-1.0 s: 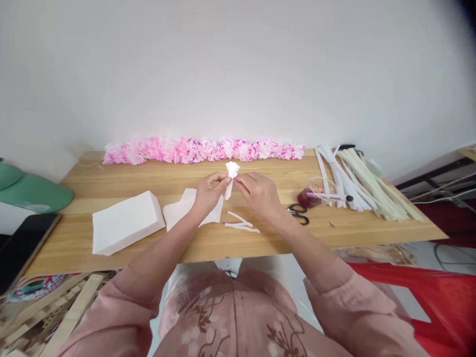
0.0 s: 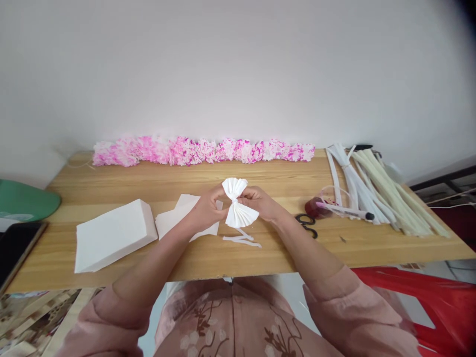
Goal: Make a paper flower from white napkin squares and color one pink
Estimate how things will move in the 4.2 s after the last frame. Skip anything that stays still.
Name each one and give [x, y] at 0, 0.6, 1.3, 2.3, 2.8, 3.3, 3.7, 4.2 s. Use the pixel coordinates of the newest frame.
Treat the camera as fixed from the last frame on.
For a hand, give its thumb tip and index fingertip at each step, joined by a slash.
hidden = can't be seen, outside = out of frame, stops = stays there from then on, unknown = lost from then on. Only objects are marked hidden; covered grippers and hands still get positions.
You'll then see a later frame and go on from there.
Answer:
white pleated napkin flower: [237, 201] [232, 198] [229, 194] [226, 186] [231, 188] [234, 193] [240, 201] [240, 196]
left hand: [244, 209]/[244, 192] [241, 208]/[241, 186] [245, 211]/[242, 194] [235, 193]/[236, 192] [241, 200]/[239, 199] [239, 200]/[238, 205] [244, 203]/[244, 211] [245, 202]/[238, 216]
right hand: [236, 201]/[234, 204] [232, 198]/[232, 202] [230, 202]/[230, 205] [228, 198]/[230, 205] [230, 198]/[231, 202] [233, 204]/[228, 184] [228, 207]/[226, 200] [230, 205]/[240, 217]

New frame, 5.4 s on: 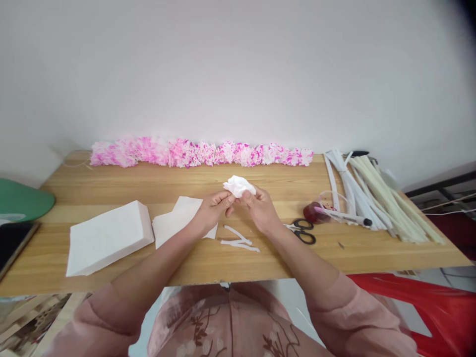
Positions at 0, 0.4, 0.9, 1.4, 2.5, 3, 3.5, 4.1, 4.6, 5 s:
white pleated napkin flower: [239, 186] [240, 188] [241, 188] [232, 184] [238, 190] [227, 180] [230, 186] [227, 192] [229, 192] [231, 190]
left hand: [238, 195]/[232, 211] [238, 195]/[227, 214] [239, 198]/[230, 212] [234, 193]/[227, 211] [235, 198]/[226, 210] [229, 191]/[229, 201] [235, 197]/[226, 213] [227, 190]/[219, 171] [223, 194]/[227, 177] [228, 192]/[225, 177]
right hand: [240, 192]/[233, 193] [231, 196]/[225, 197] [237, 192]/[232, 179] [233, 195]/[234, 194] [228, 195]/[235, 195] [237, 190]/[235, 183] [232, 198]/[231, 196] [236, 194]/[230, 188] [233, 194]/[230, 188] [238, 188]/[238, 196]

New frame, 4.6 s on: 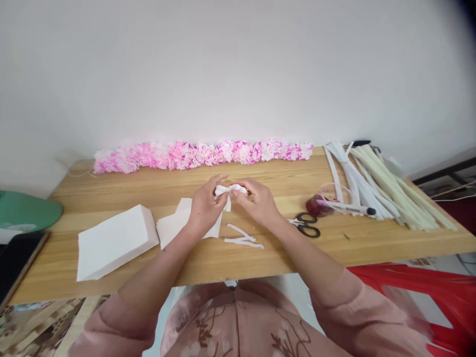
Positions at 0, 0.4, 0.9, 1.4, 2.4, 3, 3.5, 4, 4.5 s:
white pleated napkin flower: [230, 190] [231, 189] [224, 182] [222, 189] [227, 193] stops
left hand: [224, 193]/[227, 176] [228, 191]/[224, 176] [225, 185]/[221, 189] [230, 193]/[220, 177] [228, 190]/[225, 200] [228, 192]/[229, 197] [229, 194]/[230, 198] [227, 190]/[226, 198] [231, 195]/[226, 204]
right hand: [233, 192]/[230, 187] [238, 186]/[239, 193] [244, 178]/[237, 179] [233, 195]/[233, 191] [234, 194]/[231, 193] [237, 192]/[232, 191] [237, 191]/[234, 194] [238, 187]/[237, 193] [235, 193]/[232, 194]

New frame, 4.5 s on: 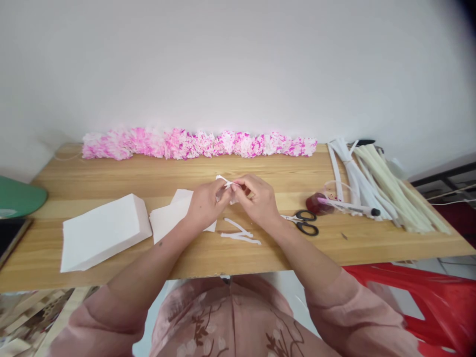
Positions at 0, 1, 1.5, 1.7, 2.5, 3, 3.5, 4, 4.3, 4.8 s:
white pleated napkin flower: [228, 186] [227, 181] [227, 183] [226, 181] [225, 182] [226, 180] [226, 177] [228, 174] stops
left hand: [230, 189]/[224, 198] [230, 182]/[224, 195] [228, 187]/[227, 193] [226, 186]/[225, 192] [235, 186]/[231, 192] [224, 185]/[223, 191] [232, 183]/[224, 195] [223, 177]/[217, 189] [234, 186]/[226, 191] [223, 183]/[223, 192]
right hand: [235, 186]/[231, 188] [238, 181]/[236, 188] [240, 181]/[239, 191] [240, 178]/[239, 190] [233, 187]/[236, 193] [236, 181]/[237, 189] [234, 184]/[238, 195] [238, 181]/[240, 192] stops

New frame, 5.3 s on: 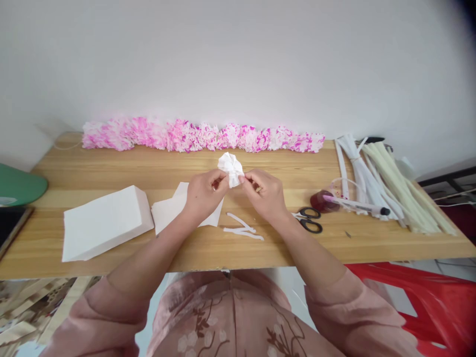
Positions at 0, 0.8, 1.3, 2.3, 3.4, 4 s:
left hand: [225, 180]/[225, 190] [229, 178]/[229, 188] [228, 181]/[227, 191] [233, 169]/[230, 179] [231, 173]/[227, 176] [231, 176]/[229, 180]
right hand: [242, 177]/[242, 186] [244, 175]/[244, 184] [240, 177]/[248, 191] [241, 176]/[244, 191] [241, 177]/[234, 180] [243, 174]/[249, 191]

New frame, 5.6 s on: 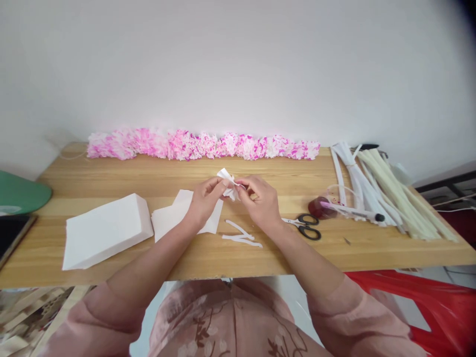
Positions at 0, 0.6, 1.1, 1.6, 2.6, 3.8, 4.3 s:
left hand: [230, 181]/[233, 189] [231, 188]/[230, 198] [229, 183]/[230, 191] [237, 189]/[228, 199] [232, 182]/[228, 191] [233, 186]/[231, 192] [227, 183]/[222, 188]
right hand: [239, 186]/[232, 185] [236, 188]/[233, 190] [241, 180]/[240, 186] [239, 181]/[237, 186] [240, 181]/[239, 189] [236, 188]/[238, 195] [240, 182]/[241, 190]

